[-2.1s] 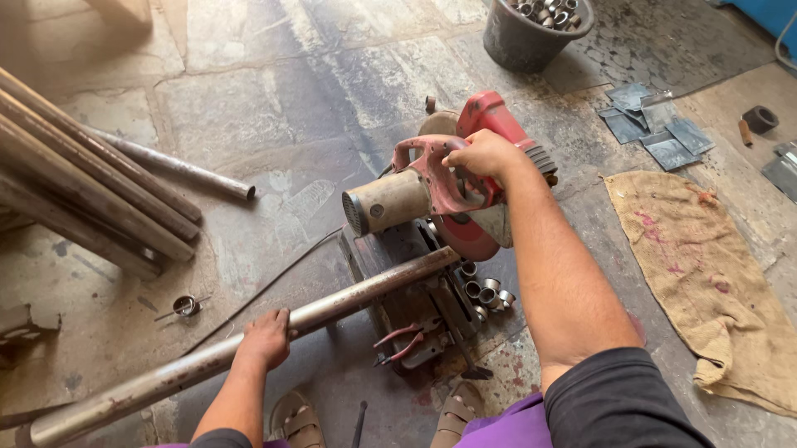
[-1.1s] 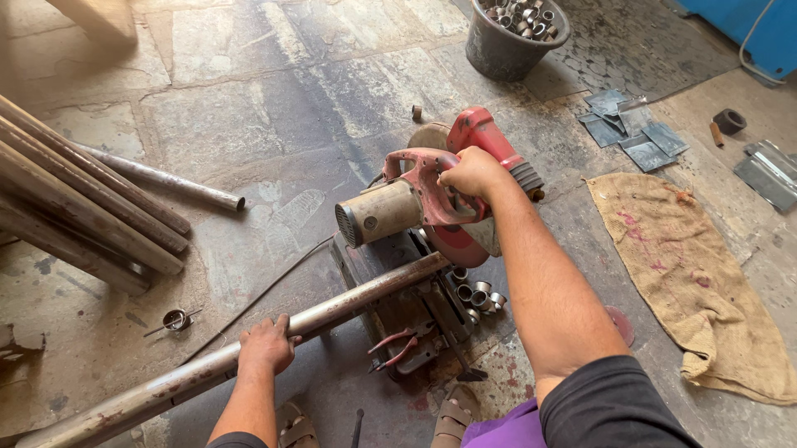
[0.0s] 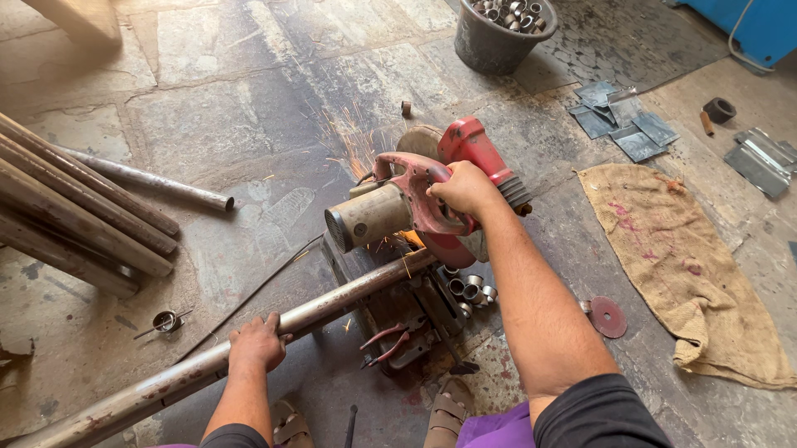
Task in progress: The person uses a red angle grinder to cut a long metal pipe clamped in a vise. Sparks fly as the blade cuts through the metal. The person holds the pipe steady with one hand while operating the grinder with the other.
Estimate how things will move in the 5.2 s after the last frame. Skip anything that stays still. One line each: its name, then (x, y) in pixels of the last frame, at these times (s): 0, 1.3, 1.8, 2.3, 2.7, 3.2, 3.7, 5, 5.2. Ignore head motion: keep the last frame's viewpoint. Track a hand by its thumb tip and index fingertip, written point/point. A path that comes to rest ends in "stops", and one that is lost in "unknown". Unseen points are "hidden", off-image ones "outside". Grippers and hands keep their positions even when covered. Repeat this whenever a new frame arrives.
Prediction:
red chop saw: (430, 203) (430, 206) (431, 207) (432, 209) (430, 212) (432, 215) (433, 220) (434, 230) (434, 230)
right hand: (430, 193)/(435, 193) (430, 196)/(437, 194) (431, 198)/(436, 197) (433, 204)/(440, 201) (433, 209)/(441, 206) (435, 215)/(443, 211) (438, 222)/(445, 214) (443, 239)/(450, 225) (443, 240)/(450, 224)

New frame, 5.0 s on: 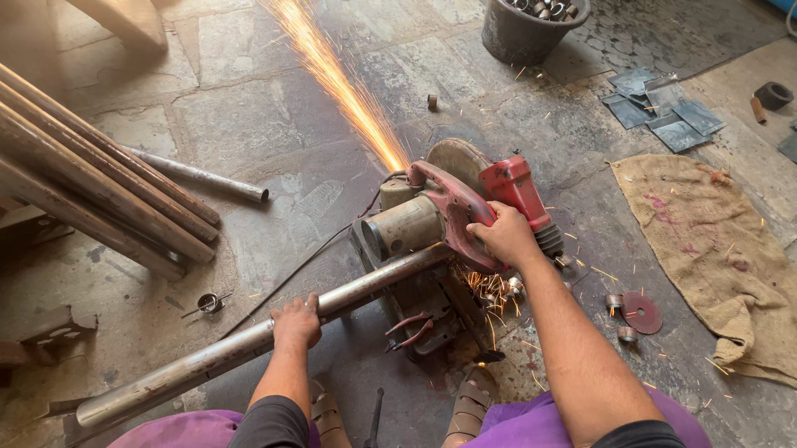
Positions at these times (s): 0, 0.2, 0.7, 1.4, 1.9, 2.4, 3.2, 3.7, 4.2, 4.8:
long steel pipe: (265, 335) (266, 335) (264, 335) (267, 334) (273, 331) (270, 319) (285, 314) (283, 320) (281, 332) (296, 324)
red chop saw: (461, 219) (461, 220) (461, 220) (457, 200) (447, 168) (447, 164) (449, 160) stops
left hand: (321, 319)/(312, 296) (319, 318)/(312, 294) (323, 319)/(313, 296) (324, 319)/(315, 294) (317, 321)/(311, 296) (309, 317)/(300, 290) (357, 281)/(359, 257) (331, 305)/(325, 279) (315, 329)/(310, 302) (336, 316)/(330, 290)
right hand: (470, 228)/(477, 215) (470, 229)/(478, 214) (470, 231)/(477, 216) (463, 195)/(468, 188) (447, 151)/(455, 150) (440, 145)/(456, 138) (438, 138)/(452, 135) stops

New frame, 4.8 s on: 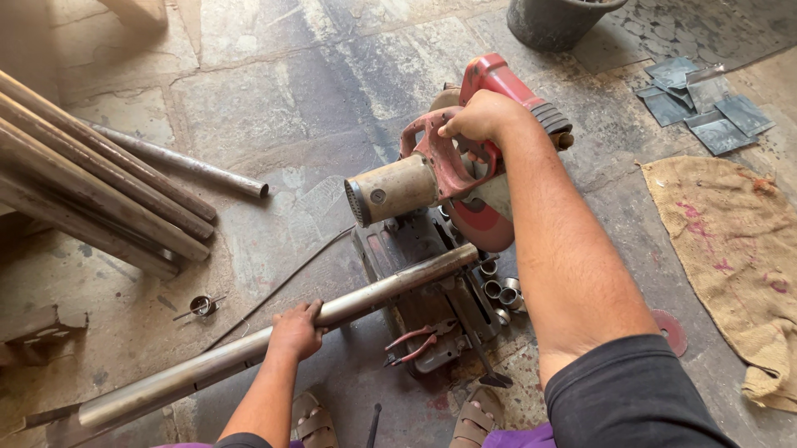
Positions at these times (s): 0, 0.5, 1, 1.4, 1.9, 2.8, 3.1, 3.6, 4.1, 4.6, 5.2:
red chop saw: (455, 162) (457, 178) (461, 198) (461, 201) (463, 201) (464, 204) (464, 204) (464, 206) (465, 207) (466, 209) (466, 216)
right hand: (443, 135)/(461, 141) (457, 162)/(470, 162) (465, 187)/(472, 190) (467, 190)/(473, 192) (467, 191)/(473, 191) (469, 194)/(477, 193) (469, 195)/(478, 193) (470, 197)/(478, 196) (472, 200)/(481, 198) (473, 205)/(484, 200) (476, 214)/(487, 208)

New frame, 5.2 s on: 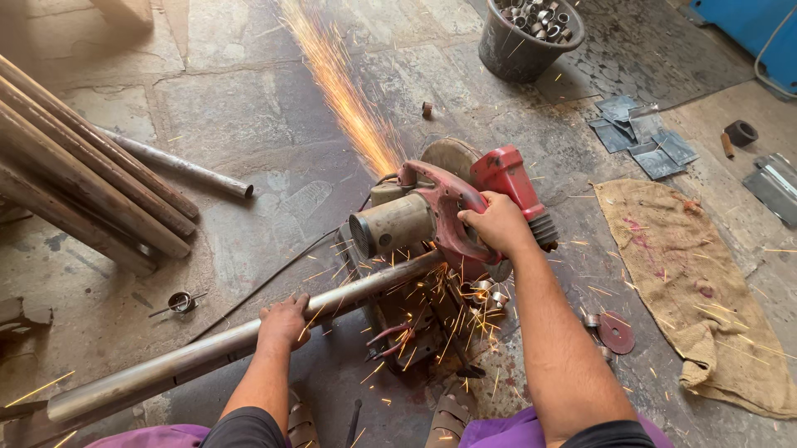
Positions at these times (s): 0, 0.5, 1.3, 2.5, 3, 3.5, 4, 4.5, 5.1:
long steel pipe: (247, 337) (245, 337) (244, 338) (248, 335) (246, 335) (248, 334) (260, 331) (310, 318) (260, 338)
red chop saw: (451, 218) (451, 222) (452, 227) (457, 234) (455, 238) (452, 219) (446, 184) stops
left hand: (303, 331)/(305, 297) (310, 323)/(305, 296) (310, 323)/(305, 295) (309, 324)/(306, 294) (309, 325)/(305, 295) (308, 326)/(303, 296) (298, 328)/(298, 298) (320, 330)/(332, 305) (292, 333)/(296, 301)
right hand: (461, 216)/(470, 212) (461, 222)/(470, 217) (463, 232)/(472, 221) (465, 245)/(476, 226) (465, 249)/(478, 228) (457, 224)/(463, 218) (446, 165)/(456, 166) stops

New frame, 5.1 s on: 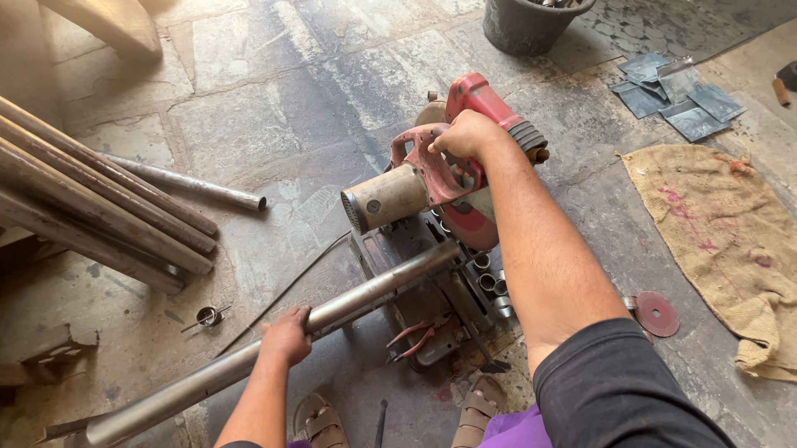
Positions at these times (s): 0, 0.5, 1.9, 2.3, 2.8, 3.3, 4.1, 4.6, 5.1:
red chop saw: (443, 171) (443, 170) (446, 193) (448, 194) (448, 196) (449, 197) (448, 200) (449, 203) (451, 206)
left hand: (305, 337)/(307, 306) (319, 333)/(317, 304) (329, 327)/(324, 300) stops
right hand: (435, 153)/(451, 145) (435, 152)/(452, 147) (448, 182)/(456, 186) (448, 183)/(456, 185) (448, 184)/(458, 185) (449, 185)/(458, 187) (450, 189)/(457, 189) (452, 193)/(461, 192) (453, 198)/(463, 196)

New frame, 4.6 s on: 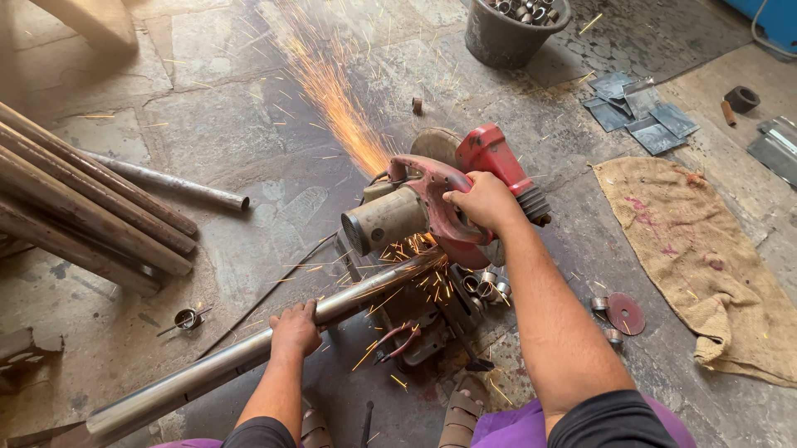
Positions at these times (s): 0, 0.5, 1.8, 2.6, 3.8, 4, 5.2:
red chop saw: (443, 208) (445, 211) (446, 221) (447, 223) (447, 231) (446, 230) (450, 239)
right hand: (447, 199)/(455, 198) (448, 204)/(457, 202) (452, 219)/(461, 215) (455, 227)/(465, 214) (457, 239)/(468, 223) (457, 239)/(468, 223) (461, 247)/(472, 228)

